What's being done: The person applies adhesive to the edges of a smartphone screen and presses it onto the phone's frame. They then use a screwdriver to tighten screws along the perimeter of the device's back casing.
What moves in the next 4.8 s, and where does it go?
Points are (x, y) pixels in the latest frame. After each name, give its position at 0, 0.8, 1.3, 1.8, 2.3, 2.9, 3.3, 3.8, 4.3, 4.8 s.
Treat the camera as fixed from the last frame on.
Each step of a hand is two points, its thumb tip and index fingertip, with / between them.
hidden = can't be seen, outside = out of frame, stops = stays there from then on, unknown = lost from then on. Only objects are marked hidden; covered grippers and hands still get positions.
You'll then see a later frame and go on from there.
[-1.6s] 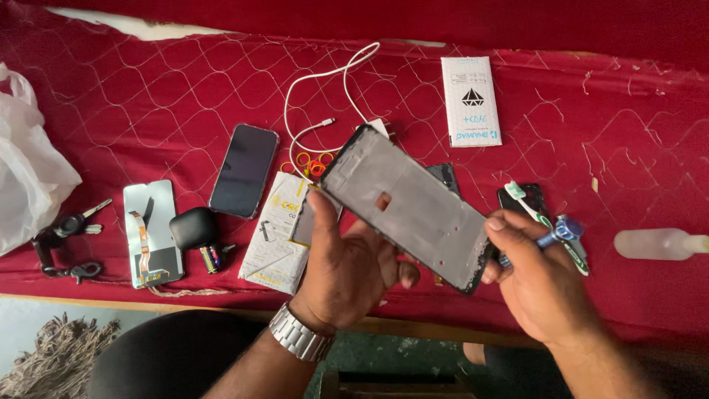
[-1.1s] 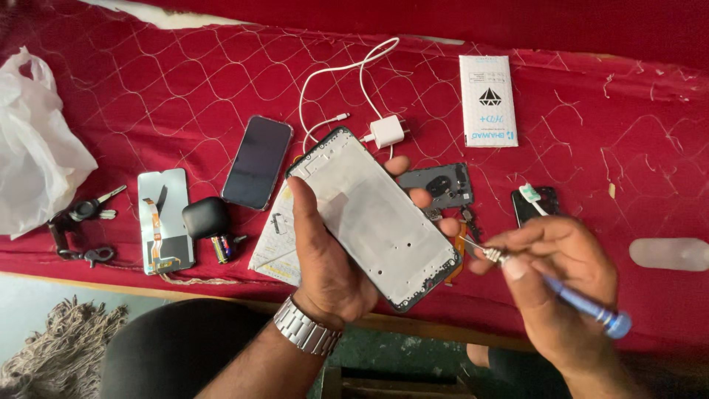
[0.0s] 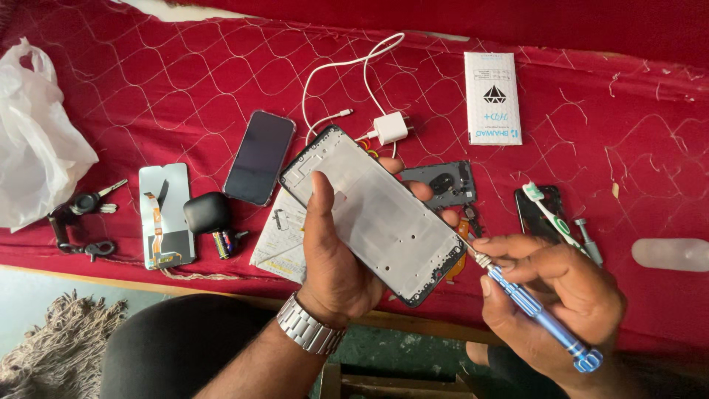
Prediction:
blue precision screwdriver: (527, 303) (518, 305) (522, 308) (515, 305) (518, 309) (518, 311) (510, 307) (508, 306) (504, 305) (501, 306)
left hand: (309, 174)/(401, 167) (340, 186)/(402, 173) (346, 189)/(402, 171) (353, 195)/(407, 173) (359, 202)/(409, 177) (349, 196)/(401, 173) (350, 195)/(398, 173) (358, 204)/(407, 177) (366, 206)/(409, 182) (363, 207)/(410, 181)
right hand: (485, 278)/(511, 265) (479, 279)/(508, 275) (478, 280)/(514, 271) (476, 281)/(508, 274) (474, 281)/(508, 273) (480, 282)/(513, 278) (473, 279)/(503, 273) (472, 283)/(499, 274) (471, 281)/(498, 273) (467, 281)/(494, 277)

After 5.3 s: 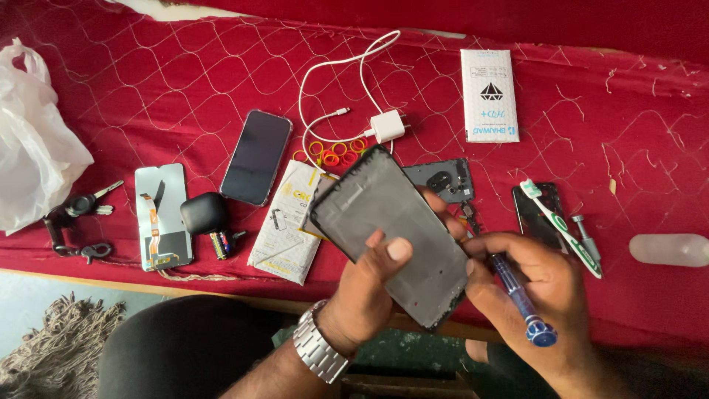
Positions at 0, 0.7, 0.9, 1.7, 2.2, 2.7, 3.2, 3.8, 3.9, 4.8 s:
gray phone frame with black edges: (392, 237) (403, 245) (403, 246) (379, 226) (389, 236) (396, 238) (395, 238) (401, 241) (408, 250) (372, 220)
blue precision screwdriver: (511, 284) (506, 285) (510, 287) (509, 289) (491, 294) (488, 292) (482, 288) (477, 276) (486, 268) (498, 295)
left hand: (402, 242)/(435, 202) (428, 267)/(453, 218) (424, 268)/(452, 220) (348, 200)/(413, 189) (368, 215)/(424, 207) (379, 216)/(430, 211) (371, 207)/(431, 210) (382, 211)/(436, 217) (382, 213)/(441, 220) (308, 177)/(401, 180)
right hand: (470, 275)/(469, 252) (464, 279)/(467, 264) (468, 280)/(471, 267) (464, 257)/(463, 248) (455, 257)/(463, 261) (457, 250)/(464, 243) (452, 246)/(456, 234) (452, 244)/(455, 240) (460, 239)/(464, 244) (465, 275)/(481, 257)

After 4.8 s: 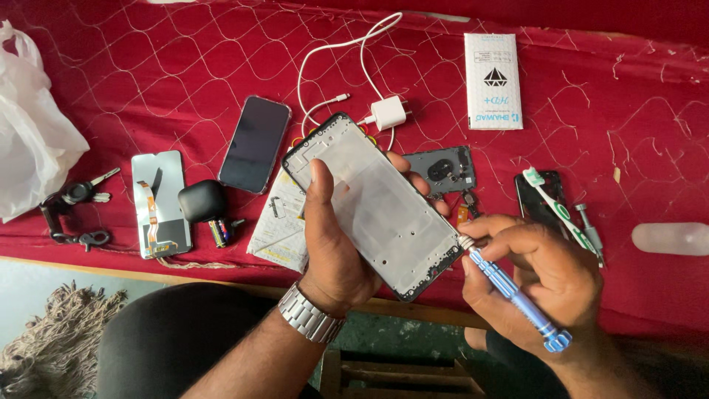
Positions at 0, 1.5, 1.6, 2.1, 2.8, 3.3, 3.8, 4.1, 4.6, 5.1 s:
gray phone frame with black edges: (373, 206) (374, 209) (375, 211) (376, 211) (378, 214) (374, 213) (389, 217) (390, 217) (381, 214) (379, 210)
blue precision screwdriver: (502, 284) (484, 290) (482, 290) (492, 291) (492, 295) (493, 296) (555, 305) (553, 303) (493, 304) (484, 302)
left hand: (306, 161)/(403, 165) (319, 165)/(413, 173) (323, 167)/(414, 175) (328, 171)/(416, 175) (336, 177)/(417, 179) (325, 172)/(414, 176) (320, 163)/(424, 181) (322, 163)/(426, 182) (317, 165)/(419, 179) (324, 166)/(419, 178)
right hand: (468, 263)/(486, 245) (452, 269)/(464, 256) (451, 267)/(460, 253) (449, 257)/(480, 252) (452, 258)/(479, 254) (451, 261)/(483, 255) (538, 269)/(555, 222) (552, 264)/(525, 243) (459, 267)/(486, 261) (456, 269)/(475, 261)

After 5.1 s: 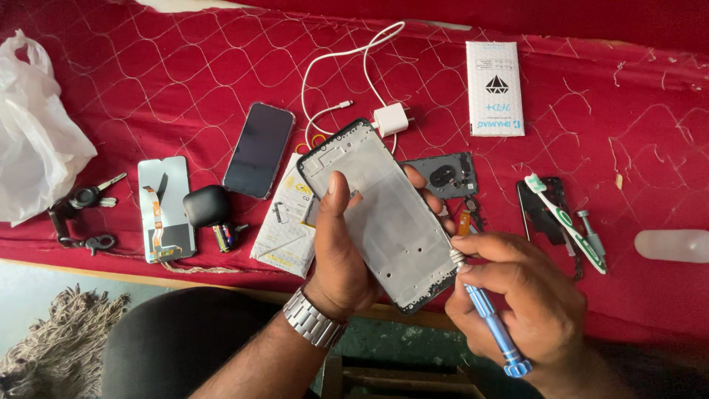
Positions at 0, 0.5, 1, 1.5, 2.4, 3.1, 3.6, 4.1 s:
right hand: (455, 273)/(473, 264) (457, 281)/(463, 266) (452, 274)/(454, 261) (449, 278)/(455, 263) (452, 272)/(461, 268) (455, 272)/(466, 266) stops

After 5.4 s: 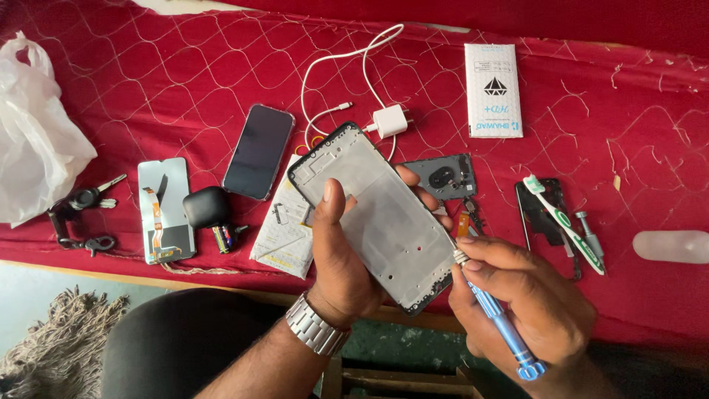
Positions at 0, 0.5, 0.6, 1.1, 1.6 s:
gray phone frame with black edges: (374, 217) (374, 220) (376, 218) (374, 215) (425, 226)
blue precision screwdriver: (491, 306) (487, 301) (492, 306) (562, 257) (538, 251)
left hand: (322, 178)/(413, 178) (325, 180)/(415, 182) (323, 181)/(414, 181) (316, 171)/(406, 174) (430, 228)/(385, 151)
right hand: (452, 264)/(476, 261) (448, 266)/(471, 258) (451, 265)/(475, 262) (536, 258)/(543, 251) (513, 254)/(522, 231)

